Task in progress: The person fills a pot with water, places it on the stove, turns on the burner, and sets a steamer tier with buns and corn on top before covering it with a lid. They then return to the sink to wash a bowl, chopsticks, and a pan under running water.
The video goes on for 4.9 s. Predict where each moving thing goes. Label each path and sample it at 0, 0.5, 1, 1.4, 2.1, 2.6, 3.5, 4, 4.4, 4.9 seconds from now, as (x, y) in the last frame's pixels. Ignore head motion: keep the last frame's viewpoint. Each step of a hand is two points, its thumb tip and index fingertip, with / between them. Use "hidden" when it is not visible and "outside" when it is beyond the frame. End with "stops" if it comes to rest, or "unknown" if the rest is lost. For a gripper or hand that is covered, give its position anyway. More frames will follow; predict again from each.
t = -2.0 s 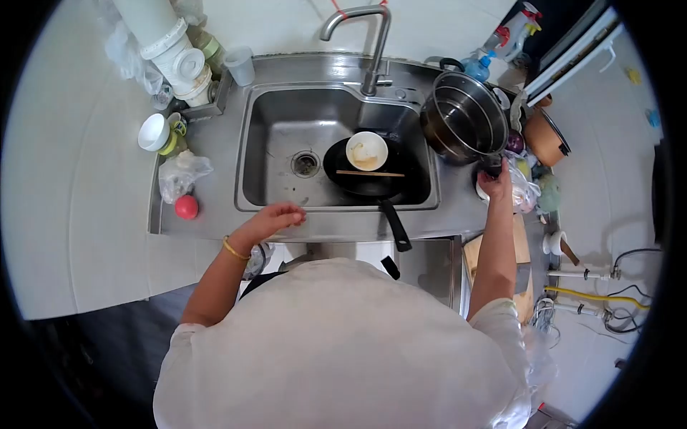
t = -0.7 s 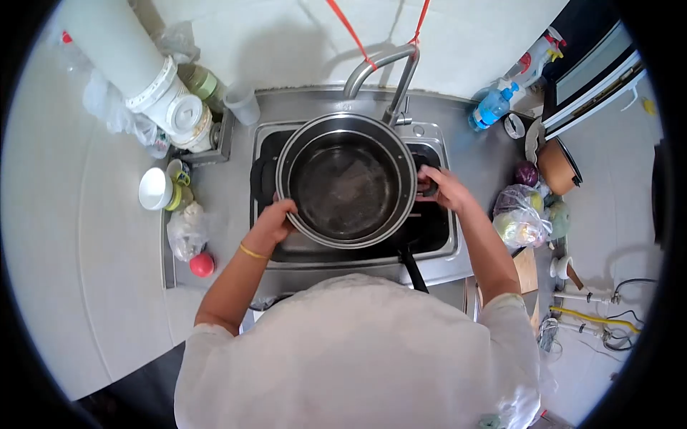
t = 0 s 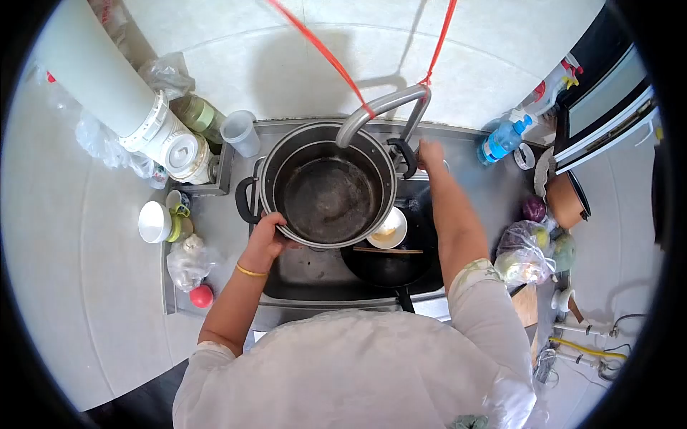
steel pot with black handles: (327, 187) (319, 160) (325, 158) (323, 156) (319, 158) (319, 158) (319, 158) (319, 158) (319, 158) (321, 180)
black frying pan: (389, 257) (389, 257) (389, 257) (389, 257) (386, 246) (352, 240) (346, 249) stops
steel wool scrubber: hidden (414, 208) (414, 208) (414, 208) (414, 208) (414, 208) (412, 218) (357, 221) (364, 237) (364, 237)
left hand: (282, 222)/(292, 211) (277, 192)/(288, 187) (286, 186)/(289, 184) (289, 188)/(279, 183) (283, 186)/(278, 184) (284, 188)/(278, 185) (281, 190)/(276, 184) (281, 189)/(276, 186) (287, 191)/(286, 188) (291, 223)/(286, 213)
right hand: (419, 136)/(420, 153) (430, 160)/(421, 167) (416, 213)/(420, 212) (394, 220)/(400, 217) (405, 310)/(413, 288) (412, 274)/(402, 254) (406, 222)/(408, 215) (353, 229)/(353, 225) (423, 143)/(429, 141) (408, 155)/(404, 156)

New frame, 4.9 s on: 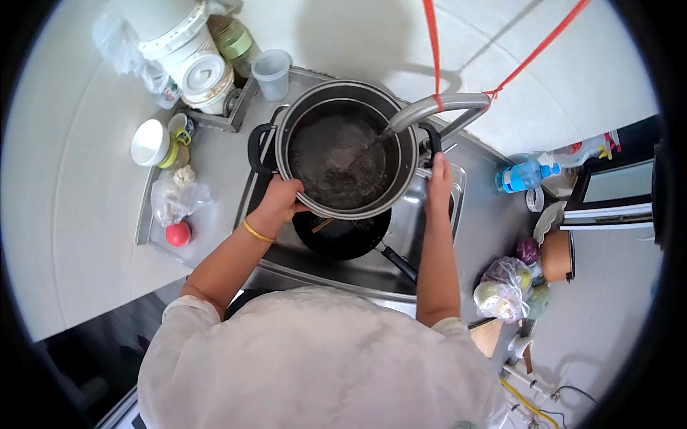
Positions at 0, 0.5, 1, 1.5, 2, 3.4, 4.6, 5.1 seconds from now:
steel pot with black handles: (347, 150) (346, 193) (350, 186) (348, 150) (358, 141) (356, 146) (350, 126) (348, 130)
left hand: (302, 186)/(298, 172) (292, 223)/(292, 195) (298, 220)/(297, 188) (298, 178)/(296, 156) (307, 162)/(309, 140) (301, 132)/(307, 122) (294, 132)/(294, 109) (294, 136)/(297, 114)
right hand: (441, 156)/(435, 155) (436, 201)/(435, 201) (449, 185)/(451, 182) (432, 152)/(428, 149) (435, 157)/(435, 153) (435, 176)/(428, 173) (488, 108)/(487, 107) (470, 130)/(477, 126)

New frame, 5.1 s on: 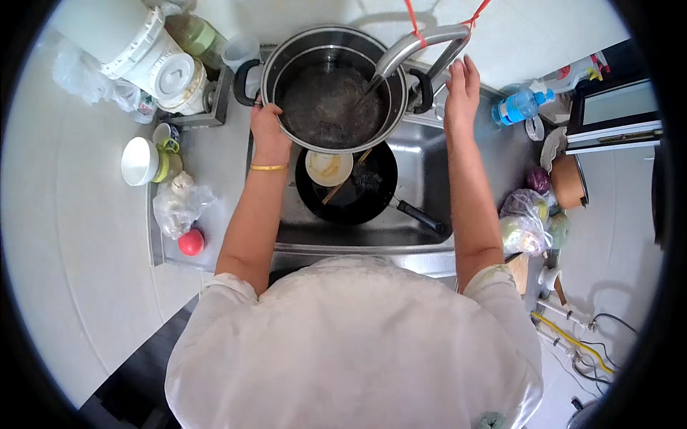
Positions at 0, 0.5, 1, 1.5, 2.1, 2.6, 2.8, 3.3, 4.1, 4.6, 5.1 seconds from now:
dirty white bowl: (328, 167) (328, 167) (327, 177) (336, 172) (336, 179) stops
right hand: (458, 64)/(464, 60) (358, 188)/(356, 173) (334, 188)/(334, 187) (339, 169)/(344, 170) (368, 185)/(370, 176) (381, 172)/(385, 171) (429, 118)/(427, 119) (439, 80)/(434, 81) (426, 67)/(451, 70) (424, 71)/(450, 70) (422, 72)/(452, 72)

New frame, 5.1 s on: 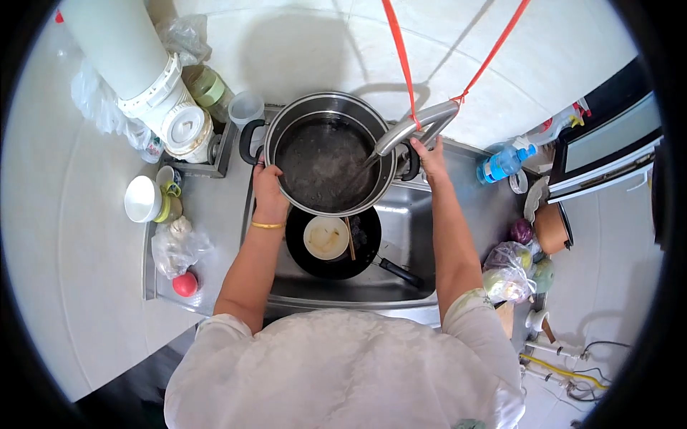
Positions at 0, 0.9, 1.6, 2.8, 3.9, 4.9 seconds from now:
steel pot with black handles: (330, 156) (331, 155) (330, 154) (329, 159) (433, 396) outside
left hand: (279, 171)/(275, 151) (280, 170)/(278, 150) (279, 172)/(276, 151) (276, 174)/(277, 163) (400, 399)/(402, 387) outside
right hand: (411, 141)/(439, 138) (419, 143)/(417, 147) (419, 147)/(429, 151) (402, 160)/(405, 158) (450, 427)/(464, 418) unknown

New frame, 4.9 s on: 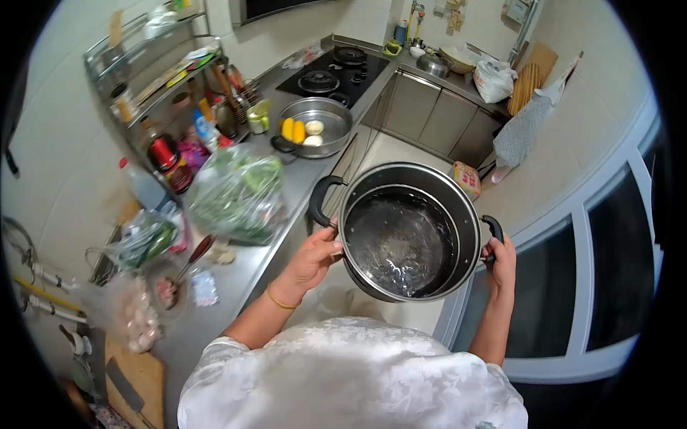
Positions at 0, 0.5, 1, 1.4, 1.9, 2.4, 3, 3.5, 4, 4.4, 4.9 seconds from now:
steel pot with black handles: (408, 233) (448, 108) (400, 37) (365, 34) (352, 41) stops
steamer tier with corn and buns: (315, 128) (315, 128) (315, 128) (315, 128) (315, 128) (315, 128) (315, 128) (315, 128) (315, 128) (315, 128) (332, 132)
left hand: (338, 248)/(348, 224) (418, 97)/(418, 91) (384, 31)/(380, 29) (359, 26)/(357, 26) (347, 32)/(346, 33) (354, 45)/(347, 50) (359, 95)/(353, 92) (357, 97)/(352, 95) (359, 97)/(354, 94) (359, 131)/(351, 135) (346, 141)/(339, 143)
right hand: (493, 238)/(492, 238) (498, 108)/(496, 108) (431, 29)/(432, 31) (389, 23)/(388, 24) (373, 27)/(373, 28) (378, 44)/(379, 50) (361, 71)/(370, 68) (365, 72)/(363, 67) stops

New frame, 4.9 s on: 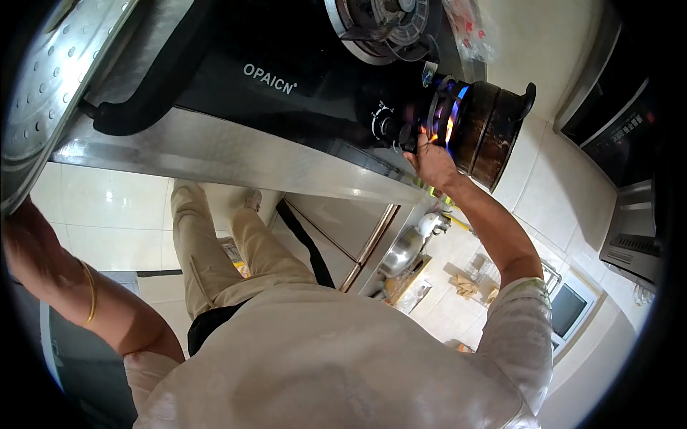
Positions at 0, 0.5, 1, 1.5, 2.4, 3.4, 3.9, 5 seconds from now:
black stove knob: (409, 137) (409, 142) (412, 145) (412, 156) (405, 188) (433, 261) (433, 261) hidden
steamer tier with corn and buns: (43, 91) (47, 54) hidden hidden (558, 340) (550, 255) (535, 200) (525, 199)
right hand: (407, 154)/(422, 147) (409, 154)/(423, 149) (409, 157)/(422, 148) (405, 160)/(420, 148) (397, 177)/(418, 156) (515, 314)/(517, 291) (519, 255)/(528, 241) (511, 255)/(512, 239)

